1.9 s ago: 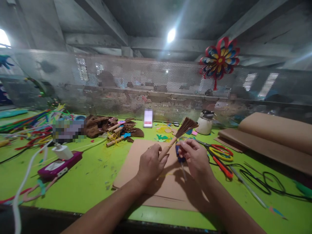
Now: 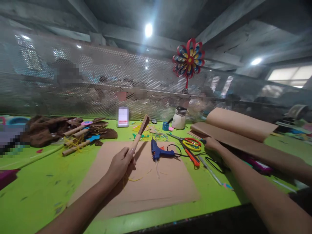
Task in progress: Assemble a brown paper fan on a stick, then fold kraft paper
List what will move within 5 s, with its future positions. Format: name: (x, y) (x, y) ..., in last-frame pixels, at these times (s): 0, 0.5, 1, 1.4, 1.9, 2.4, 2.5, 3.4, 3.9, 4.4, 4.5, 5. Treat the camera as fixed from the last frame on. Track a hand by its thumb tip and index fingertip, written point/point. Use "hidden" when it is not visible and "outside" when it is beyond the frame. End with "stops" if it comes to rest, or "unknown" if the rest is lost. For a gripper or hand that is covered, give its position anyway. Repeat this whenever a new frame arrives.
brown pleated paper fan on a stick with yellow string: (138, 138) (125, 140) (127, 138) (128, 136) (126, 138) (124, 139) (125, 140) (137, 140) (136, 144) (133, 145) stops
blue star cutout: (197, 133) (196, 131) (134, 146) (126, 147) (126, 148) (123, 148) (124, 149) (124, 150) (126, 151) (124, 150) (124, 150) (122, 154)
left hand: (137, 150)/(135, 158) (127, 146)/(130, 152) unknown

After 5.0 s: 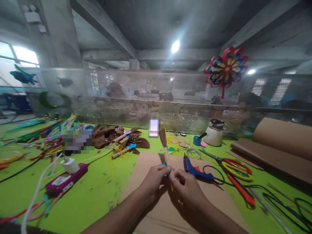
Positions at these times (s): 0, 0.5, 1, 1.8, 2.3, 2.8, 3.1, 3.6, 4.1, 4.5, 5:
brown pleated paper fan on a stick with yellow string: (167, 157) (169, 154) (165, 156) (163, 155) (166, 150) (165, 149) (165, 150) (162, 149) (164, 147) (180, 153) (183, 156)
blue star cutout: (164, 166) (165, 163) (161, 165) (159, 166) (164, 162) (161, 157) (161, 157) (158, 156) (158, 155) (166, 163) (168, 166)
left hand: (173, 167)/(173, 172) (173, 161)/(173, 166) (168, 162)/(170, 167) (165, 159)/(167, 161) (166, 157)/(172, 159) (167, 158)/(169, 161) (168, 160)/(168, 162) (166, 157)/(165, 161) (168, 159)/(166, 162) (178, 173)/(176, 174) (180, 176)/(177, 176)
right hand: (168, 175)/(171, 183) (171, 173)/(175, 184) (169, 177)/(173, 185) (171, 179)/(171, 188) (171, 195)/(169, 202) (170, 193)/(169, 198) (171, 192)/(167, 197) (169, 199)/(166, 205) (177, 175)/(180, 188) (189, 154)/(187, 152) (194, 151)/(192, 155)

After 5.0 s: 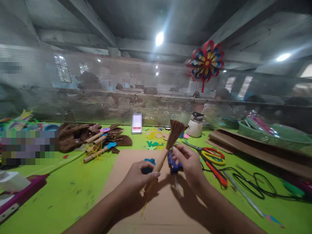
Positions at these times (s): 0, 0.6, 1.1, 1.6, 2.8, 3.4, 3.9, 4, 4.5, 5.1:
brown pleated paper fan on a stick with yellow string: (165, 152) (165, 146) (154, 145) (155, 146) (171, 151) (165, 150) (163, 153) (163, 153) (162, 152) (151, 146)
blue star cutout: (149, 165) (150, 159) (145, 158) (146, 160) (147, 157) (149, 163) (148, 163) (149, 163) (153, 162) (146, 159)
left hand: (161, 174)/(159, 174) (160, 167)/(159, 172) (154, 160)/(154, 166) (157, 163)/(159, 167) (156, 169)/(158, 161) (162, 168)/(162, 170) (161, 171)/(160, 167) (161, 171)/(160, 168) (160, 169)/(162, 169) (154, 160)/(155, 158)
right hand: (175, 146)/(174, 150) (190, 135)/(188, 140) (158, 161)/(158, 164) (156, 164)/(155, 162) (173, 147)/(172, 155) (167, 150)/(166, 155) (166, 156)/(165, 159) (165, 157)/(165, 161) (167, 159)/(168, 162) (155, 173)/(155, 178)

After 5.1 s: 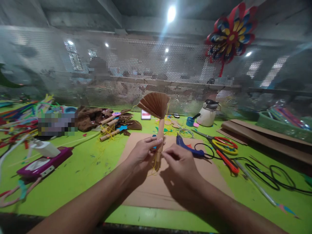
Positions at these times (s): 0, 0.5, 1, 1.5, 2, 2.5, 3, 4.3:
brown pleated paper fan on a stick with yellow string: (160, 129) (161, 130) (161, 132) (156, 132) (158, 129) (162, 128) (171, 132) (165, 132)
blue star cutout: (155, 140) (155, 138) (155, 141) hidden hidden hidden (162, 141) (154, 140)
left hand: (163, 142)/(163, 140) (164, 144)/(162, 142) (163, 144)/(162, 145) (157, 140)/(159, 142) (157, 139)/(161, 140) (160, 141)/(163, 143) (168, 146)/(168, 150) (166, 143)/(165, 147)
right hand: (164, 153)/(163, 157) (157, 170)/(155, 172) (162, 167)/(165, 175) (160, 179)/(164, 185) (156, 190)/(160, 195) (156, 185)/(159, 191) (195, 122)/(193, 126) (175, 145)/(174, 150)

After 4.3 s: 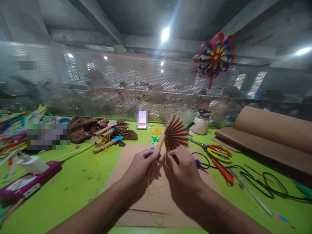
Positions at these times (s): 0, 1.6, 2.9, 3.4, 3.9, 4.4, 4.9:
brown pleated paper fan on a stick with yellow string: (161, 142) (155, 146) (154, 142) (160, 142) (165, 146) (168, 146) (163, 148)
blue star cutout: (150, 151) (148, 160) (145, 158) hidden hidden hidden (160, 166)
left hand: (161, 153)/(161, 158) (155, 151)/(157, 155) (154, 150)/(157, 152) (160, 156)/(163, 158) (164, 160)/(166, 164) (165, 162)/(166, 165) (161, 156)/(165, 161)

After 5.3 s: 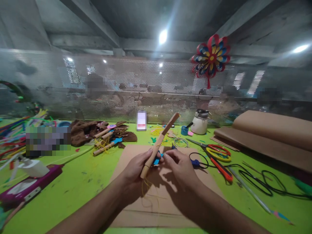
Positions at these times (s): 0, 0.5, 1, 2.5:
brown pleated paper fan on a stick with yellow string: (157, 145) (167, 147) (160, 146) (166, 154)
blue star cutout: (158, 158) (163, 165) (169, 153) (167, 160)
left hand: (155, 150)/(161, 155) (160, 156)/(168, 164) (158, 153)/(162, 158) (166, 168)/(170, 169)
right hand: (164, 155)/(162, 159) (166, 158)/(165, 163) (172, 149)/(174, 151) (168, 155)/(171, 158)

